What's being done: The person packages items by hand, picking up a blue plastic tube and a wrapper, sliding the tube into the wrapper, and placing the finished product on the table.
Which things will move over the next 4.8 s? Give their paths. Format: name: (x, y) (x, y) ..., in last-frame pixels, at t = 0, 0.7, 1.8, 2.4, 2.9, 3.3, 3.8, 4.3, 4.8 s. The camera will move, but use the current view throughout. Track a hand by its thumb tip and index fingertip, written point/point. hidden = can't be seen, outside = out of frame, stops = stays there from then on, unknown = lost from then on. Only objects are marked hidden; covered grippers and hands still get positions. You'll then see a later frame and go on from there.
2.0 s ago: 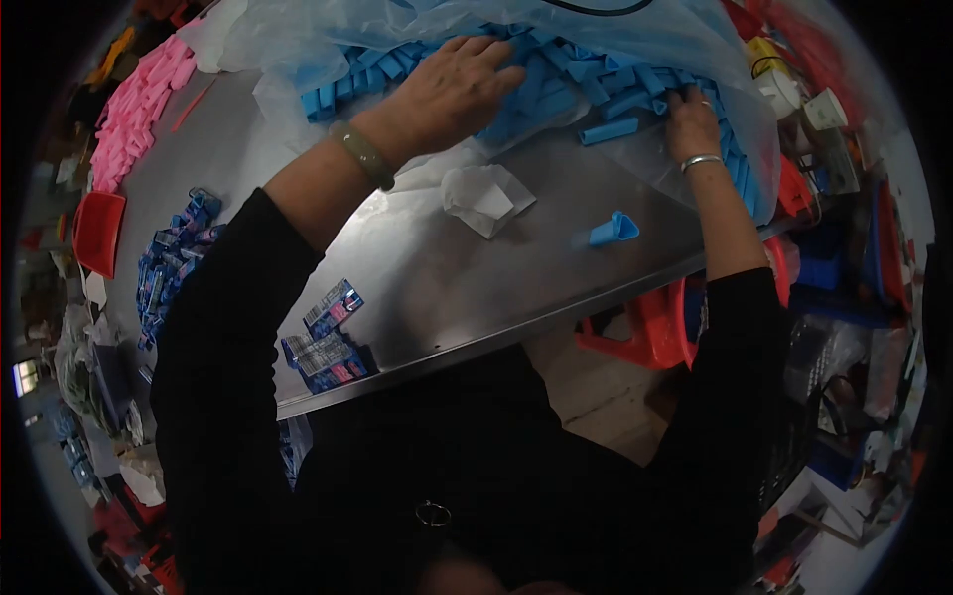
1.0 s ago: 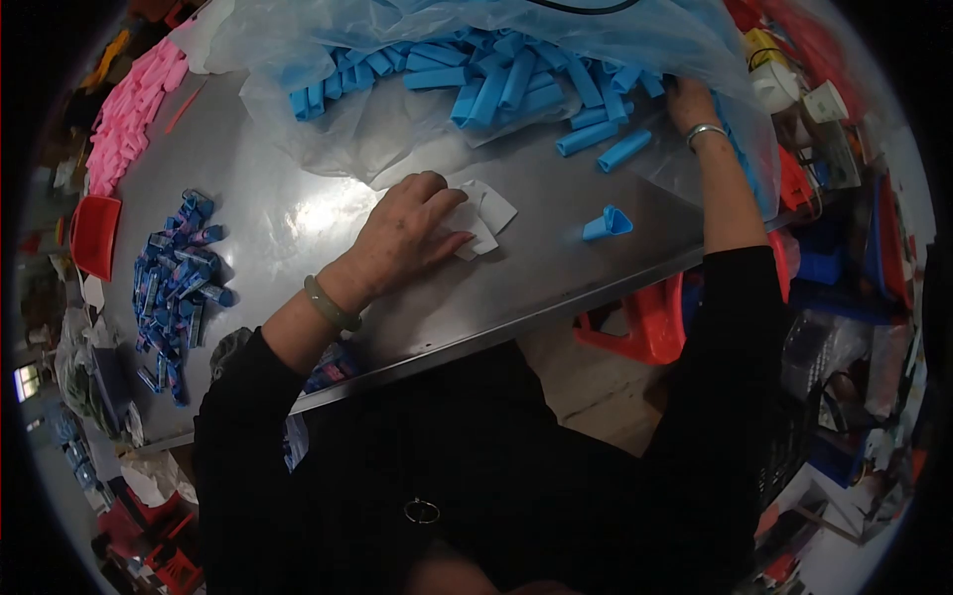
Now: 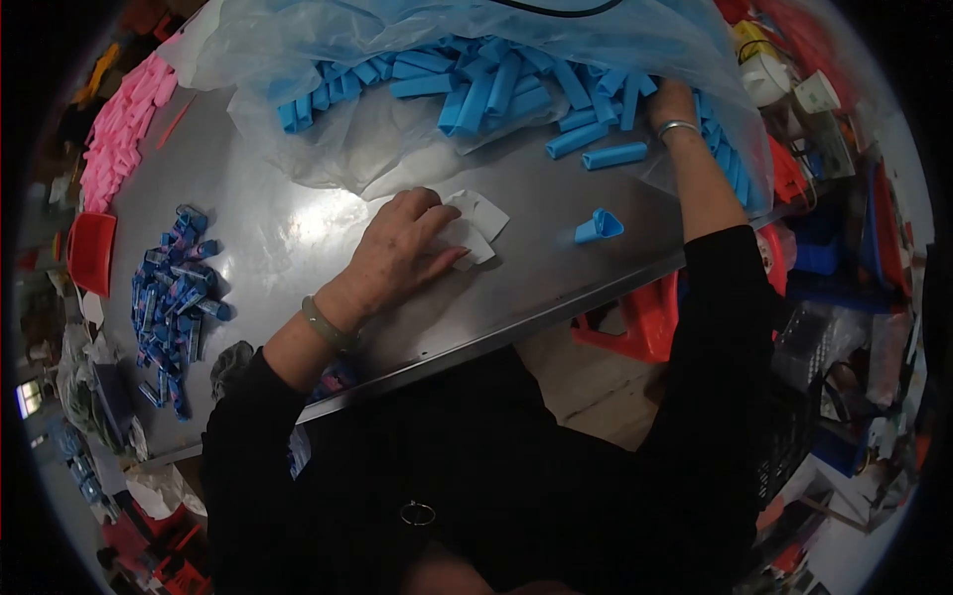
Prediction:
blue plastic tube: (599, 228) (599, 228) (587, 221) (552, 235) (543, 232) stops
left hand: (456, 253)/(453, 215) (456, 253)/(460, 216) (605, 247)/(600, 221) (568, 258)/(569, 238) (561, 256)/(562, 237) stops
right hand: (654, 88)/(653, 74) (645, 69)/(649, 60) (616, 225)/(620, 215) (658, 102)/(665, 86) (613, 84)/(616, 84) (600, 89)/(599, 85) (628, 89)/(635, 76) (613, 83)/(622, 73) (615, 71)/(617, 64)

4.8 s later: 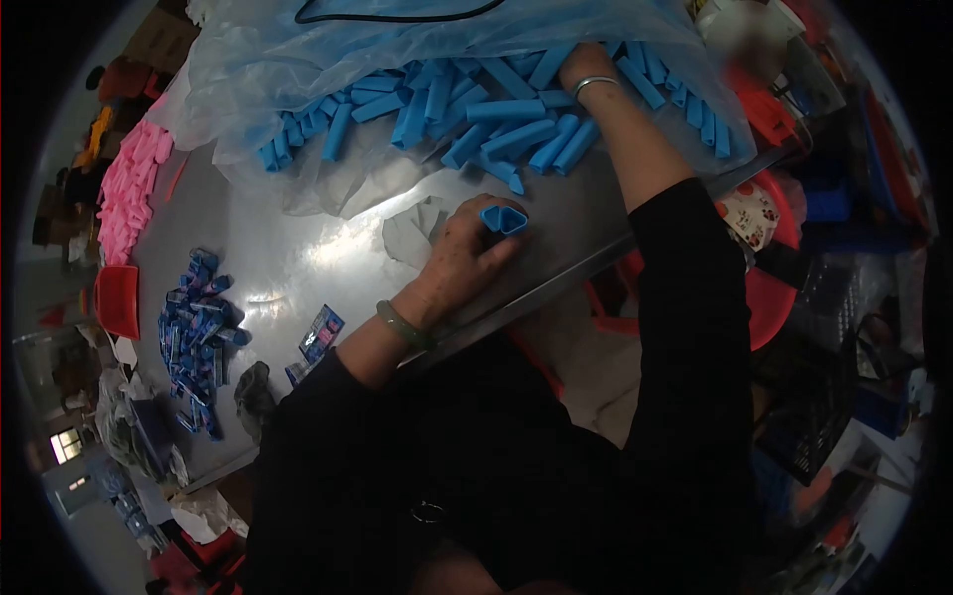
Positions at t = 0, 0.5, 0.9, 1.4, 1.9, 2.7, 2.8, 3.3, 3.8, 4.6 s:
blue plastic tube: (503, 220) (502, 225) (491, 224) (492, 225) (488, 216) (476, 215) (477, 214) (475, 214) (469, 208) (409, 238)
small white pellet: hidden (544, 145) (498, 228) hidden hidden hidden hidden hidden hidden hidden
left hand: (519, 243)/(520, 223) (507, 241)/(514, 215) (513, 250)/(515, 220) (512, 248)/(516, 219) (507, 236)/(508, 226) (497, 237)/(500, 225) (496, 235)/(500, 224) (495, 234)/(496, 224) (490, 230)/(489, 213) (453, 262)/(461, 248)
right hand: (564, 49)/(566, 42) (546, 157)/(541, 144) (512, 234)/(502, 218) (511, 229)/(507, 211) unknown

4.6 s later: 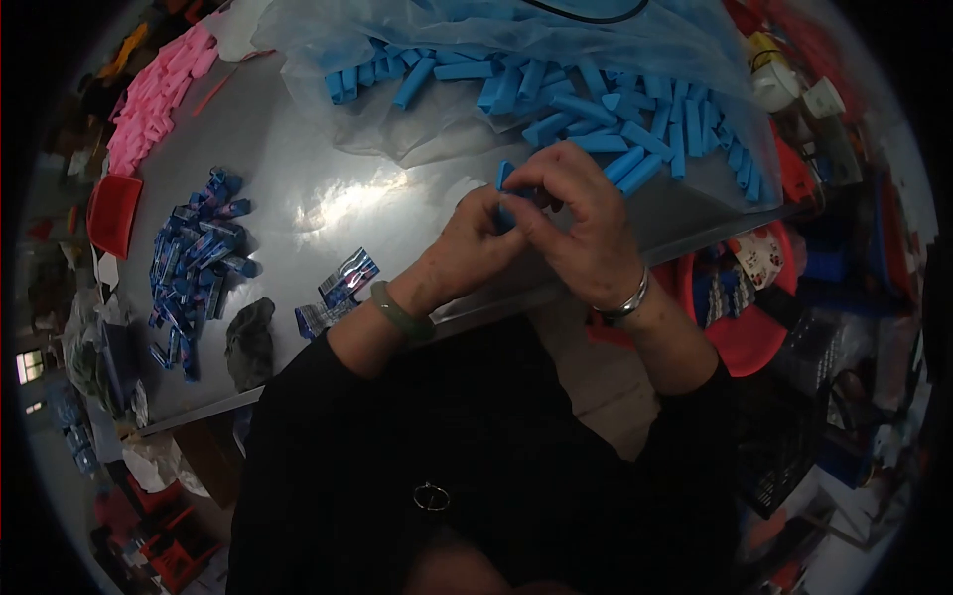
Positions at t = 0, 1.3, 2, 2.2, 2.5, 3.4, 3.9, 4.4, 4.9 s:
blue plastic tube: (508, 190) (459, 205) (474, 252) (414, 266) (411, 282) (378, 272) (384, 272) (369, 249) (349, 234)
left hand: (538, 225)/(544, 215) (484, 223)/(479, 150) (309, 274)/(297, 271) (336, 287)/(318, 271) (263, 316)/(239, 299) (344, 285)/(329, 274) (338, 279)/(328, 270) (326, 281)/(327, 282) (314, 309)/(319, 304)
right hand: (516, 203)/(515, 186) (467, 226)/(445, 175) (507, 231)/(499, 203) (444, 248)/(434, 217) (430, 267)/(420, 236) (397, 258)/(387, 235) (403, 259)/(394, 232) (389, 222)/(381, 205) (363, 184)/(356, 184)

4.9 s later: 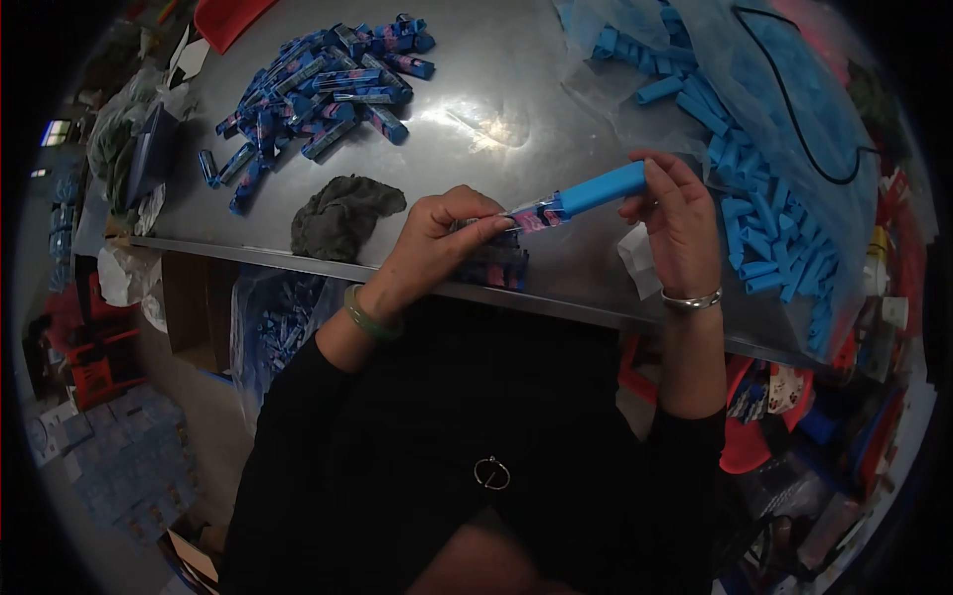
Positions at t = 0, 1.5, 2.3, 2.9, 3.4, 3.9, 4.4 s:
blue plastic tube: (602, 189) (518, 255) (523, 254) (528, 253) (287, 33) hidden hidden
blue and pink printed wrapper: (533, 217) (515, 259) (520, 258) (522, 258) (286, 36) hidden hidden
blue plastic tube: hidden hidden hidden hidden hidden (759, 265) (697, 251)
left hand: (505, 226)/(508, 224) (507, 219)/(548, 239) (511, 221)/(558, 236) (522, 221)/(553, 239) (296, 38)/(286, 27) (479, 246)/(490, 212) (481, 256)/(482, 228)
right hand: (660, 166)/(636, 154) (510, 295)/(539, 204) (507, 298)/(554, 213) (512, 301)/(560, 216) (739, 267)/(747, 241) (755, 256)/(761, 244) (698, 274)/(711, 273)

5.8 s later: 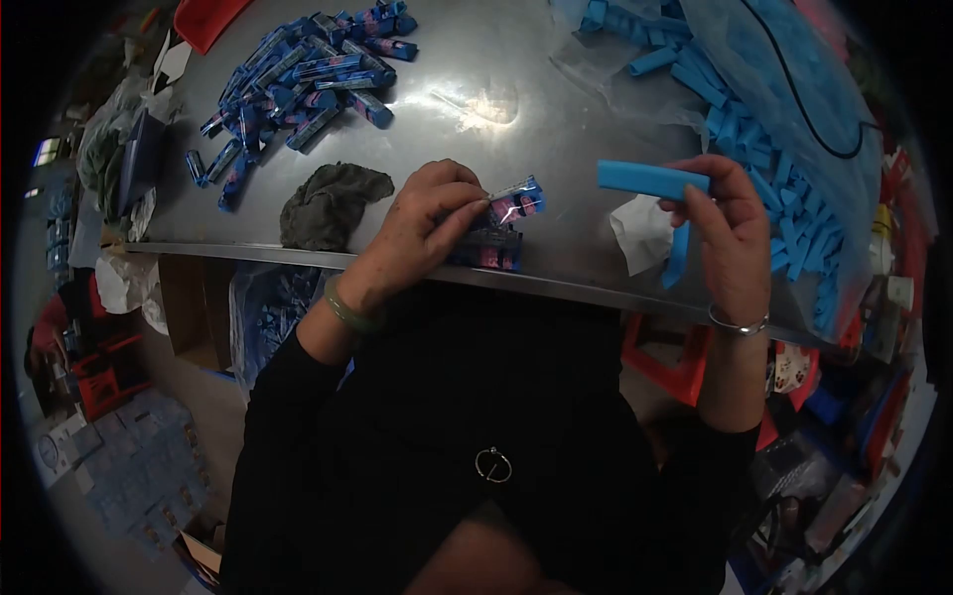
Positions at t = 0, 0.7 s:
blue plastic tube: (652, 180) (574, 185)
right hand: (695, 188)/(681, 160) (597, 181)/(587, 152)

